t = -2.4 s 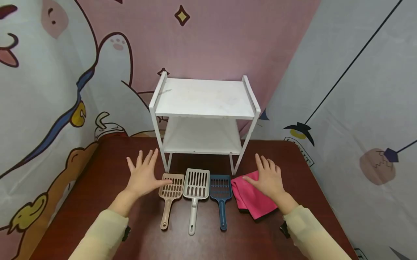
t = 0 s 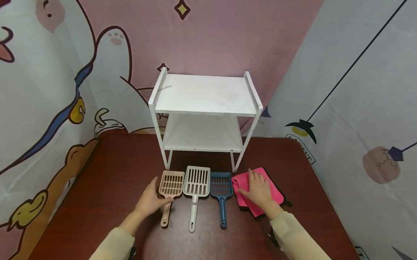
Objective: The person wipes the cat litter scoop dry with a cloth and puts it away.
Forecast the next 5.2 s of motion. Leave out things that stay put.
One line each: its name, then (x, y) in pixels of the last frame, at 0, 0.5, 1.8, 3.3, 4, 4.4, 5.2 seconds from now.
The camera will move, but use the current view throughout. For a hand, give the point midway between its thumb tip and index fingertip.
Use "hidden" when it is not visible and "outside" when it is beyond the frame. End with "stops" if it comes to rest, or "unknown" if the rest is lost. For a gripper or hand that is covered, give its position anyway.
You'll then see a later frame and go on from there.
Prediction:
beige litter scoop: (171, 189) (171, 189) (168, 186) (191, 185) (205, 185) stops
pink cloth with black trim: (257, 192) (257, 192) (262, 189) (265, 182) (251, 181) (238, 184) (228, 184)
left hand: (168, 188) (168, 200) (165, 203) (176, 193) (190, 190) (196, 190) (199, 189)
right hand: (248, 180) (245, 182) (265, 176) (271, 166) (252, 166) (234, 170) (219, 188)

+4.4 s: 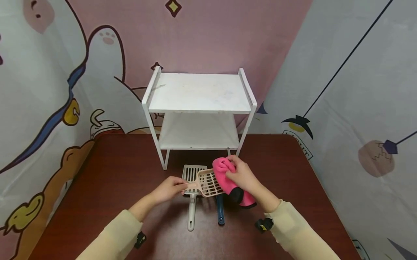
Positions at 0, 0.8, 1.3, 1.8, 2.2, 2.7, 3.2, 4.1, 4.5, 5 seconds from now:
pink cloth with black trim: (232, 182) (223, 182) (233, 182) (230, 191) (227, 185) (236, 189) (229, 192) (249, 192) (240, 179) (228, 175)
left hand: (192, 189) (196, 188) (188, 187) (196, 189) (194, 189) (192, 187) (196, 183) (192, 175) (194, 179) (196, 178)
right hand: (231, 167) (216, 186) (234, 179) (219, 176) (215, 182) (231, 177) (217, 189) (244, 173) (238, 161) (226, 172)

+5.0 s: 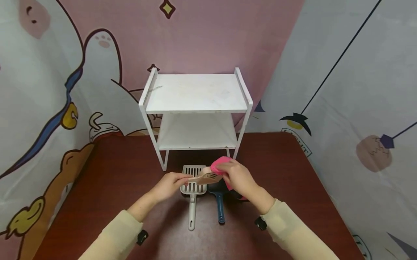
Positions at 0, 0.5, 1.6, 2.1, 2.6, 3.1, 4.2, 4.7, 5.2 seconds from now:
beige litter scoop: (203, 178) (206, 176) (204, 180) (206, 183) (207, 177) (201, 157) (190, 127) (182, 113) (177, 106)
pink cloth with black trim: (226, 174) (237, 178) (237, 184) (233, 190) (251, 189) (258, 187) (260, 189) stops
left hand: (195, 178) (191, 181) (191, 183) (194, 183) (189, 181) (180, 172) (173, 148) (170, 136) (169, 129)
right hand: (225, 171) (235, 162) (231, 164) (220, 171) (241, 168) (250, 164) (253, 165) stops

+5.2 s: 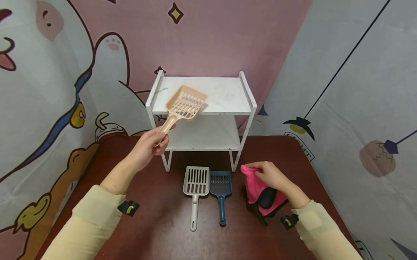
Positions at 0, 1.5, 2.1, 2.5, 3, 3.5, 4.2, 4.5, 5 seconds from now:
beige litter scoop: (183, 108) (172, 99) (171, 96) (170, 93) (172, 90) stops
left hand: (175, 129) (166, 116) (172, 113) (172, 109) (175, 112) (176, 111) (183, 143) (189, 164) (191, 179)

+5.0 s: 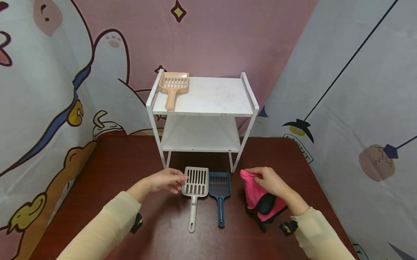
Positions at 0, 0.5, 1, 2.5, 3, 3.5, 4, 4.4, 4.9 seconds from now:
white litter scoop: (195, 188) (195, 188) (195, 188) (186, 183) (191, 184) (200, 186) (204, 186) (208, 188) (208, 184)
pink cloth with black trim: (262, 197) (261, 197) (262, 197) (260, 198) (261, 193) (246, 187) (229, 192) (233, 195) (242, 193)
left hand: (190, 180) (192, 195) (195, 201) (180, 197) (179, 195) (187, 193) (199, 190) (198, 190) (193, 187)
right hand: (254, 175) (254, 176) (255, 176) (254, 175) (259, 170) (246, 161) (216, 181) (222, 197) (239, 188)

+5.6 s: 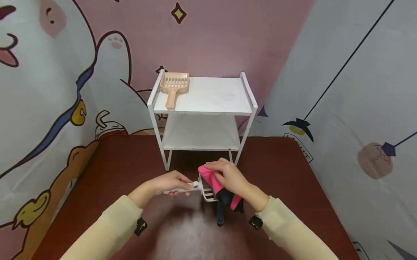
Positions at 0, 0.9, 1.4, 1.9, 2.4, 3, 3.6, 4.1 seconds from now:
white litter scoop: (203, 188) (204, 179) (199, 179) (200, 181) (202, 180) (203, 181) (202, 175) (204, 176)
pink cloth with black trim: (222, 188) (243, 186) (250, 181) (249, 181) (224, 182) (233, 183) (231, 178) (222, 177)
left hand: (197, 188) (190, 186) (186, 186) (184, 189) (191, 188) (192, 191) (192, 188) (195, 188)
right hand: (213, 168) (241, 167) (252, 162) (251, 163) (223, 173) (233, 172) (232, 164) (220, 172)

